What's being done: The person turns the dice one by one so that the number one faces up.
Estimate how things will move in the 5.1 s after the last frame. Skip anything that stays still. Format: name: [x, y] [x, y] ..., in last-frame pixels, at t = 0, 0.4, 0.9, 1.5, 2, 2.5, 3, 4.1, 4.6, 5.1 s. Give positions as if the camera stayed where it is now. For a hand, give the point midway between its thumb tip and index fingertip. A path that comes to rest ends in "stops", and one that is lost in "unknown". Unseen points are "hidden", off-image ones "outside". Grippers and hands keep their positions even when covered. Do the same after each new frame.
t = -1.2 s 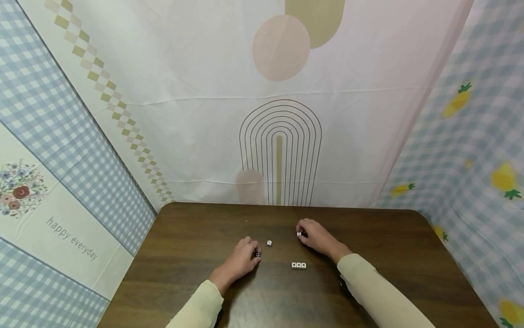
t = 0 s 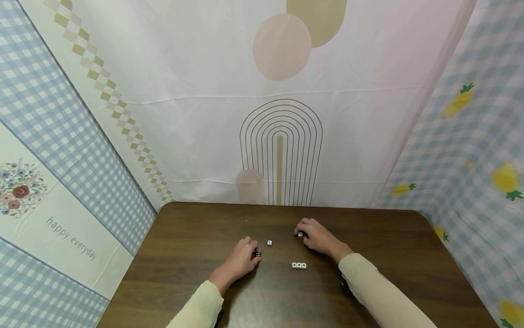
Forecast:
white die: [300, 235] [301, 236] [301, 235] [301, 236] [302, 236] [302, 237] [303, 236] [304, 237] [307, 242] [311, 253]
right hand: [301, 236] [299, 237] [301, 236] [303, 237] [303, 237] [303, 238] [303, 238] [304, 238] [307, 242] [312, 254]

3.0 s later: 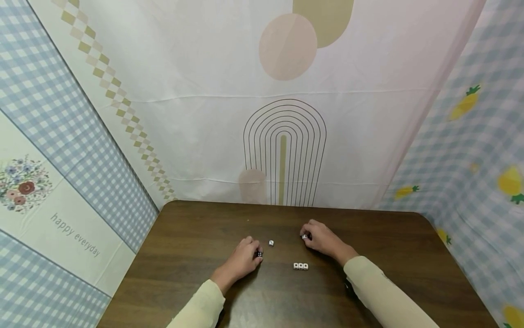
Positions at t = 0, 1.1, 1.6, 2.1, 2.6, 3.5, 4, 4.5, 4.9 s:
white die: [305, 237] [306, 238] [309, 242] [313, 254] [313, 266] stops
right hand: [305, 238] [305, 238] [309, 242] [313, 255] [314, 266] stops

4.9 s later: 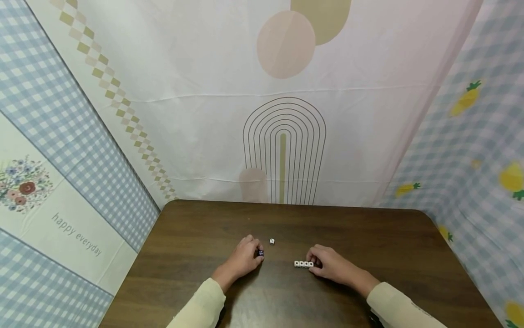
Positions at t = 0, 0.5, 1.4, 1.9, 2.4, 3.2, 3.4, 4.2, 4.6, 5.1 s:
dark blue die: [260, 253] [261, 253] [260, 254] [261, 255] [260, 254] [267, 259] [275, 261] [287, 262] [291, 262] [292, 263]
left hand: [265, 254] [266, 253] [265, 255] [264, 256] [265, 254] [270, 259] [277, 261] [290, 262] [294, 263] [296, 264]

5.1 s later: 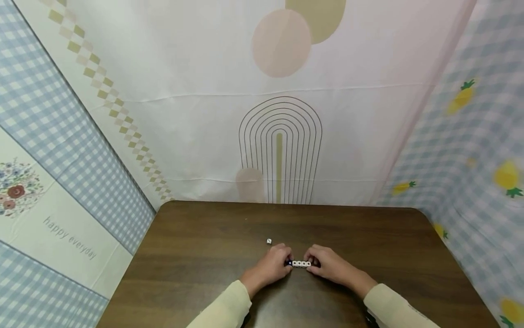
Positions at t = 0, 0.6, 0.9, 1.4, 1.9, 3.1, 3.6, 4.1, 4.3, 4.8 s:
left hand: [293, 264] [294, 264] [294, 264] [281, 244] [274, 242] stops

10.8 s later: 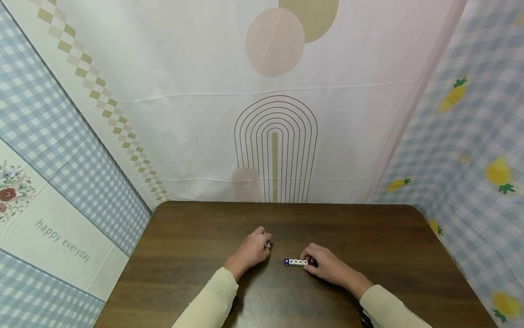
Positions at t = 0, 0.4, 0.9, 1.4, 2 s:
white die: [268, 245] [268, 245] [269, 247] [274, 257] [282, 261]
left hand: [271, 245] [273, 245] [272, 247] [278, 256] [284, 261]

